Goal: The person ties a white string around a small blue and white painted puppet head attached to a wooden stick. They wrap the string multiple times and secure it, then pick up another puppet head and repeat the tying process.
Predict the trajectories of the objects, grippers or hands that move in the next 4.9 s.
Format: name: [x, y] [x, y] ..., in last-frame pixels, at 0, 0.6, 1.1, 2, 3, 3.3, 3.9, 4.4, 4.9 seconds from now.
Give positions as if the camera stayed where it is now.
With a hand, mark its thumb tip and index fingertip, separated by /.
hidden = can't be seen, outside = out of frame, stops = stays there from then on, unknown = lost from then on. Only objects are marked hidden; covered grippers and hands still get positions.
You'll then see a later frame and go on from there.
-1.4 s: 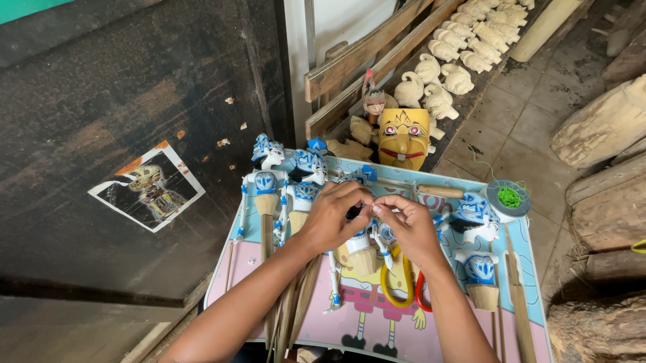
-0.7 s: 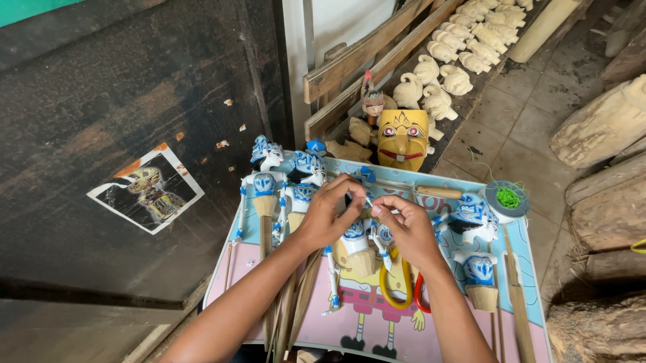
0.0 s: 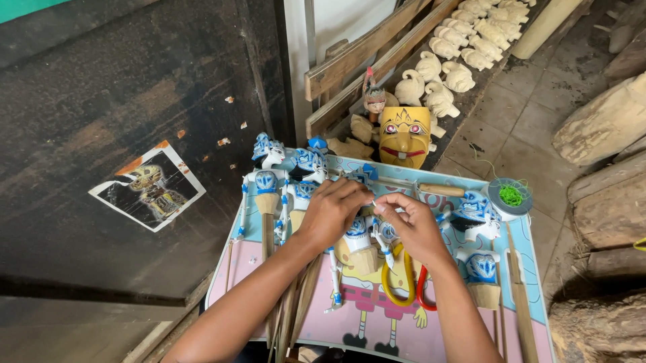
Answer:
white string: [374, 204] [379, 203] [380, 201] [379, 229] [385, 226] [387, 228] [391, 230] [394, 233] [385, 221]
blue and white puppet arm: [384, 246] [384, 246] [383, 245] [381, 216] [385, 212] [384, 213] [387, 214] [390, 214] hidden
left hand: [366, 197]/[371, 201] [368, 197]/[372, 197] [369, 200]/[375, 197] [381, 239]/[358, 241] [385, 236]/[363, 243] [387, 259]/[369, 261] [405, 263]/[392, 264] [396, 270]/[393, 271] [379, 218]/[372, 221]
right hand: [382, 207]/[374, 202] [392, 266]/[392, 242] [380, 241]/[385, 249] [379, 208]/[379, 221] [380, 205]/[377, 215] [381, 205]/[378, 215] [383, 204]/[380, 211] [386, 201]/[382, 208] [390, 203]/[383, 187]

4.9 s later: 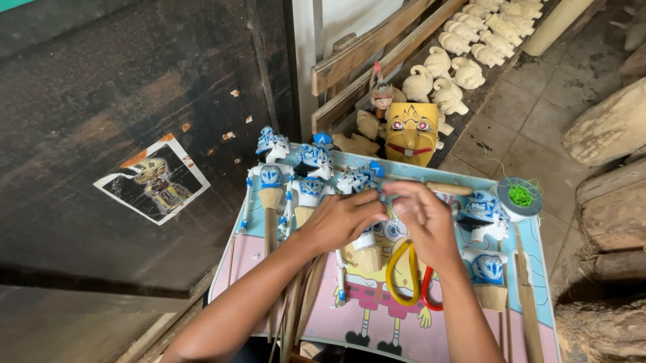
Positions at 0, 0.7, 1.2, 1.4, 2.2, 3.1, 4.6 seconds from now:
white string: [389, 219] [376, 201] [378, 199] [379, 198] [378, 200] [380, 189] [376, 197]
left hand: [384, 217]/[376, 220] [373, 198]/[374, 204] [371, 195]/[367, 202] [373, 195]/[369, 203] [347, 205]/[363, 207] [349, 189]/[360, 192] [371, 192]/[375, 180]
right hand: [395, 201]/[388, 184] [378, 211]/[382, 189] [379, 200]/[377, 197] [379, 202]/[378, 198] [381, 204]/[380, 196] [399, 194]/[394, 188] [379, 201]/[374, 196]

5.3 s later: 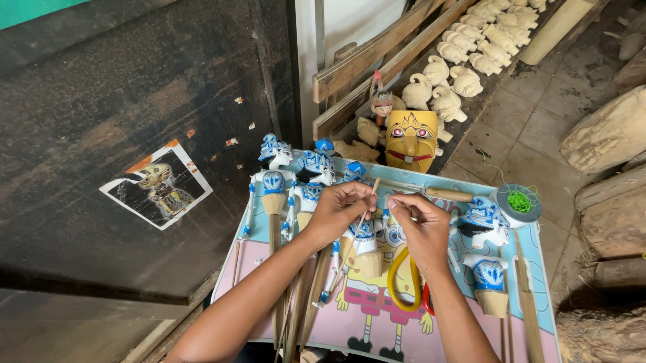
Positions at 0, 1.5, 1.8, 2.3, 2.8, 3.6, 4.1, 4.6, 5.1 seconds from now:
thin wooden stick: [354, 234] [355, 240] [353, 236] [355, 237] [354, 236] [355, 235] [355, 237] [355, 236] [362, 244]
left hand: [373, 202]/[378, 196] [375, 210]/[383, 200] [374, 206]/[378, 194] [379, 207]/[382, 195] [377, 202]/[380, 191] [379, 211]/[378, 193] [381, 210]/[382, 193] [377, 203]/[378, 191] [385, 216]/[388, 203]
right hand: [389, 201]/[389, 195] [392, 204]/[386, 207] [390, 203]/[386, 206] [383, 208]/[381, 202] [388, 203]/[383, 203] [383, 210]/[377, 212] [386, 211]/[378, 214] [393, 201]/[390, 200] [400, 203]/[400, 200]

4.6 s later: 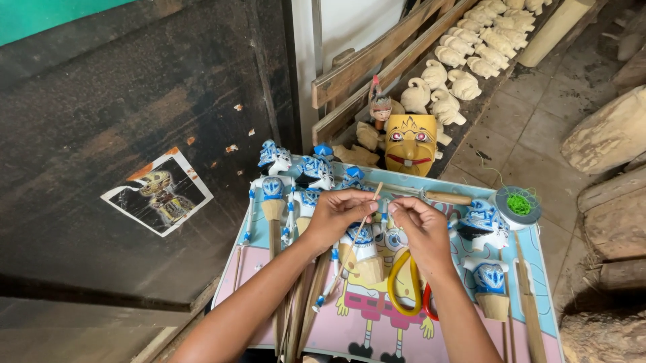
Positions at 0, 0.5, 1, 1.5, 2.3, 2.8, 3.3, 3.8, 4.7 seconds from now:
left hand: [376, 208]/[377, 195] [384, 220]/[387, 207] [384, 222]/[387, 208] [384, 222]/[387, 209] [384, 222]/[388, 199] stops

